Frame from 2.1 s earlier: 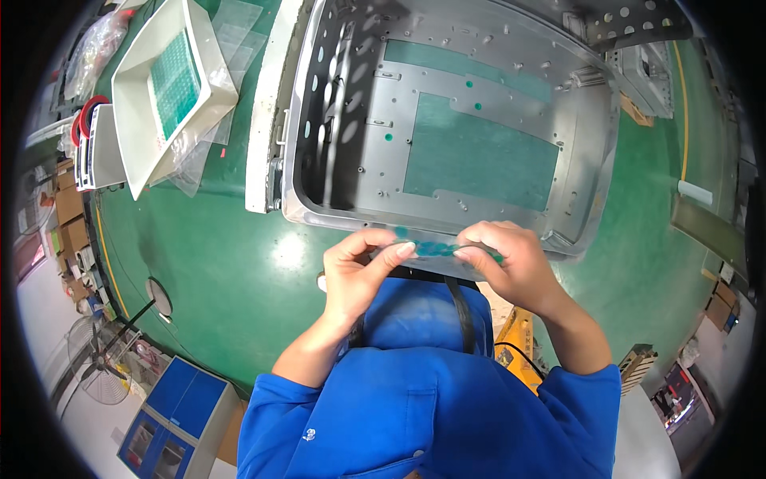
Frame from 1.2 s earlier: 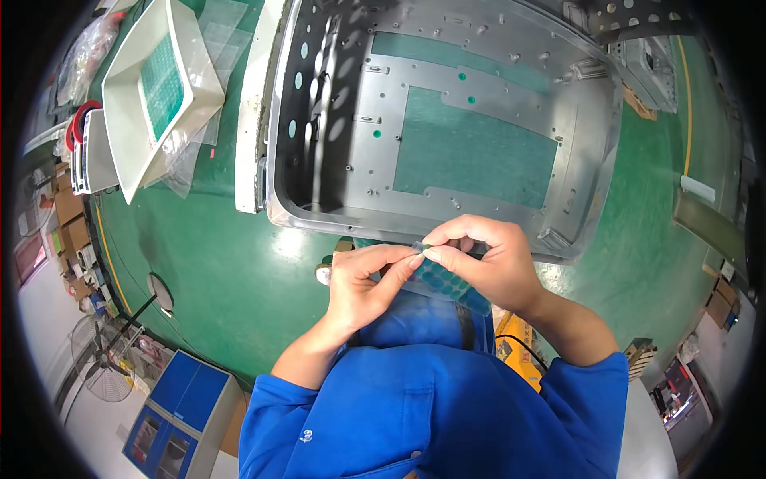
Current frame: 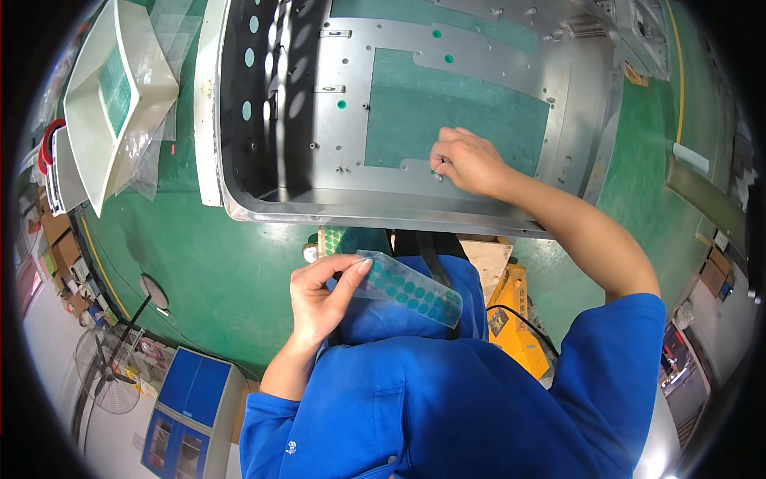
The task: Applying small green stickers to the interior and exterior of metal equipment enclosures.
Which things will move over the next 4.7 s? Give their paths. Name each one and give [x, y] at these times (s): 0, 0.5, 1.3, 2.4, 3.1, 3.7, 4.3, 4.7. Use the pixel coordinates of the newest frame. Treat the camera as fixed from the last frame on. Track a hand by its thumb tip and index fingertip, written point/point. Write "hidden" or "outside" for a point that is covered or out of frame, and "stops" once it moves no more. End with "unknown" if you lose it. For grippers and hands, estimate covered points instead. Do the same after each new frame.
clear sheet of green stickers: [407, 290] [408, 288] [411, 283] [528, 96] [461, 73] [451, 78] stops
round green sticker: hidden hidden hidden [679, 70] [587, 120] hidden hidden hidden
right hand: [443, 168]/[442, 166] [441, 168]/[441, 167] [435, 159]/[439, 140] [561, 94]/[566, 82] [543, 136]/[547, 133] [528, 151]/[530, 152] [527, 149]/[531, 153] [523, 154]/[523, 155]

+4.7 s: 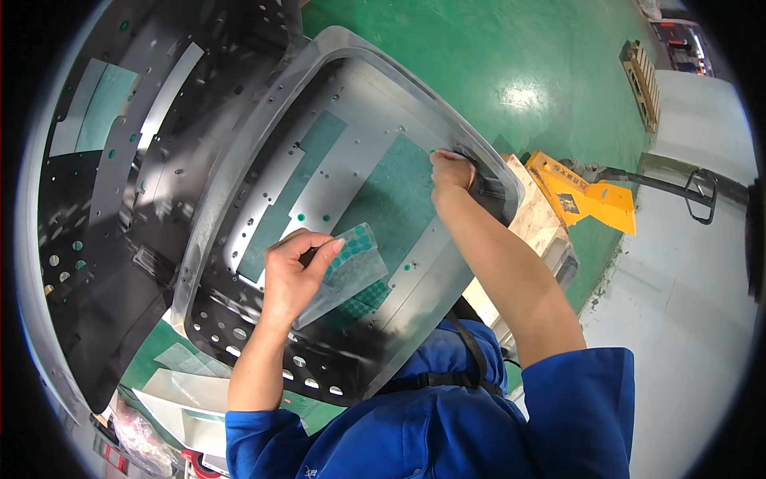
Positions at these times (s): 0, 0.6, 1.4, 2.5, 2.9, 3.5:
clear sheet of green stickers: [345, 271] [320, 264] outside [393, 365] [392, 328] [391, 320]
round green sticker: hidden hidden hidden [370, 344] [300, 149] [302, 147]
left hand: [337, 244]/[332, 244] [292, 240]/[287, 240] outside [370, 349]/[366, 342] [353, 305]/[351, 302] [356, 299]/[356, 297]
right hand: [432, 156]/[433, 155] [423, 177]/[438, 151] [420, 326]/[421, 305] [384, 335]/[374, 339] [300, 146]/[299, 141] [303, 144]/[303, 140]

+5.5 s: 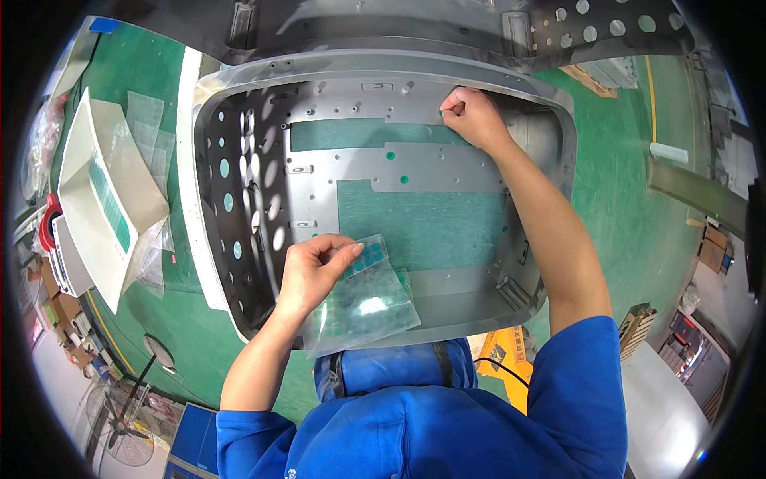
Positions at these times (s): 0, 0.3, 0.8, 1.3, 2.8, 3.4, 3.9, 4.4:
grey metal enclosure: [389, 194] [389, 194] [389, 194] [389, 194] [374, 198] [378, 178] stops
clear sheet of green stickers: [364, 296] [363, 296] [361, 295] [298, 363] [219, 155] [331, 329] [363, 304] [360, 274]
left hand: [358, 249]/[352, 247] [360, 250]/[354, 248] [355, 249]/[349, 246] [236, 351]/[240, 354] [168, 161]/[174, 155] [301, 313]/[284, 283] [349, 276]/[337, 257] [361, 216]/[352, 205]
right hand: [446, 116]/[447, 110] [452, 117]/[447, 108] [452, 142]/[442, 108] [410, 218]/[416, 190] [554, 168]/[512, 162] [341, 307]/[322, 244] [376, 270]/[373, 256] [402, 205]/[398, 192]

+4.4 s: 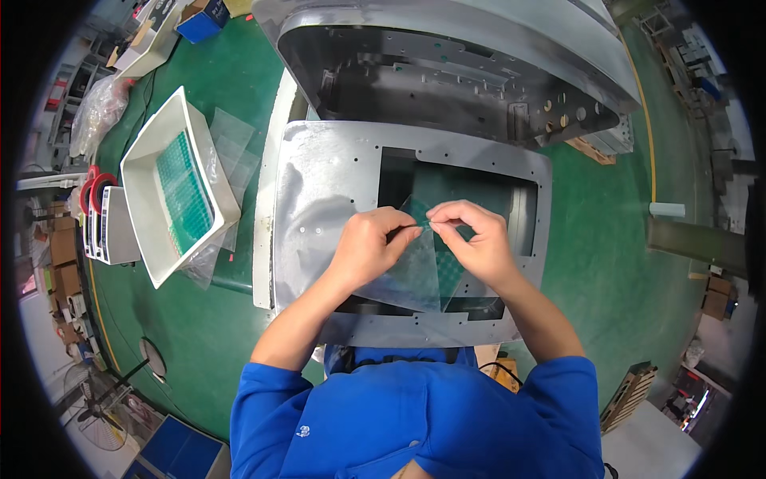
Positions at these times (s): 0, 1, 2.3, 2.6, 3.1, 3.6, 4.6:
clear sheet of green stickers: [409, 266] [410, 256] [355, 363] [344, 345] [343, 330] [352, 318] [351, 322]
round green sticker: [427, 223] [446, 155] stops
round green sticker: hidden hidden hidden hidden [334, 271] [367, 194] [359, 194]
left hand: [414, 231]/[409, 226] [415, 224]/[408, 221] [350, 322]/[352, 319] [331, 295]/[333, 289] [330, 276]/[331, 271] [333, 268]/[334, 266] [333, 275]/[335, 273]
right hand: [439, 226]/[437, 218] [453, 156]/[453, 156] [372, 321]/[372, 316] [348, 291]/[345, 286] [346, 266]/[343, 261] [372, 193]/[374, 190] [362, 201]/[366, 188]

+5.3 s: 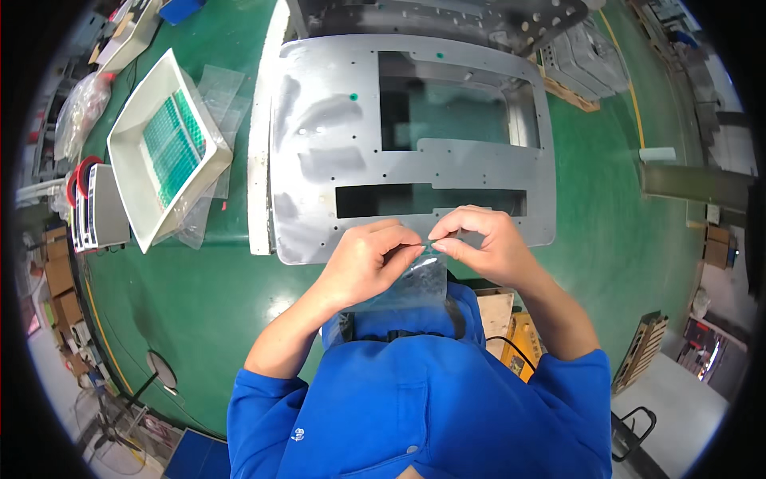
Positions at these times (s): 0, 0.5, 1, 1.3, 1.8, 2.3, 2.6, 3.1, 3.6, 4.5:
clear sheet of green stickers: [409, 278] [414, 248] [416, 245] [414, 247] [414, 244] [414, 265] [407, 270] [413, 256] [416, 244] [406, 253]
round green sticker: [429, 245] [451, 154] stops
round green sticker: hidden hidden hidden hidden hidden hidden [432, 257] [446, 192] [437, 176] [437, 174]
left hand: [416, 250]/[414, 247] [413, 221]/[409, 220] [414, 221]/[410, 220] [414, 221]/[409, 220] [413, 224]/[409, 222] [404, 268]/[398, 249] [395, 266]/[393, 259] [391, 237]/[388, 238] [392, 236]/[389, 237] [390, 244]/[386, 242]
right hand: [442, 245]/[440, 237] [459, 156]/[459, 155] [455, 152]/[456, 150] [455, 151]/[455, 150] [452, 154]/[455, 140] [445, 250]/[442, 244] [443, 258]/[439, 250] [450, 196]/[449, 193] [447, 175]/[447, 174] [426, 212]/[430, 198]

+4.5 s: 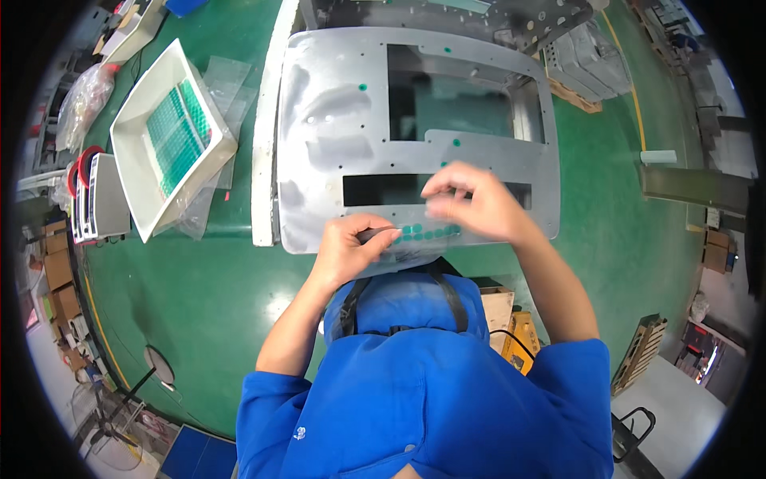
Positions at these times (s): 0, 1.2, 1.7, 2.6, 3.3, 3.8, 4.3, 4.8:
clear sheet of green stickers: [413, 243] [420, 268] [423, 267] [433, 269] [471, 192] [471, 195] [471, 195] [394, 298]
round green sticker: hidden hidden hidden [440, 241] [543, 123] [536, 118] [536, 117] hidden
left hand: [396, 233]/[392, 232] [403, 247]/[401, 246] [403, 247]/[401, 246] [420, 246]/[419, 244] [468, 155]/[465, 155] [469, 156]/[463, 157] [469, 157]/[464, 158] [361, 281]/[359, 278]
right hand: [433, 202]/[437, 188] [494, 211]/[494, 209] [493, 210]/[494, 209] [452, 245]/[454, 239] [546, 123]/[546, 122] [540, 120]/[540, 119] [539, 119]/[542, 115] [514, 131]/[517, 127]

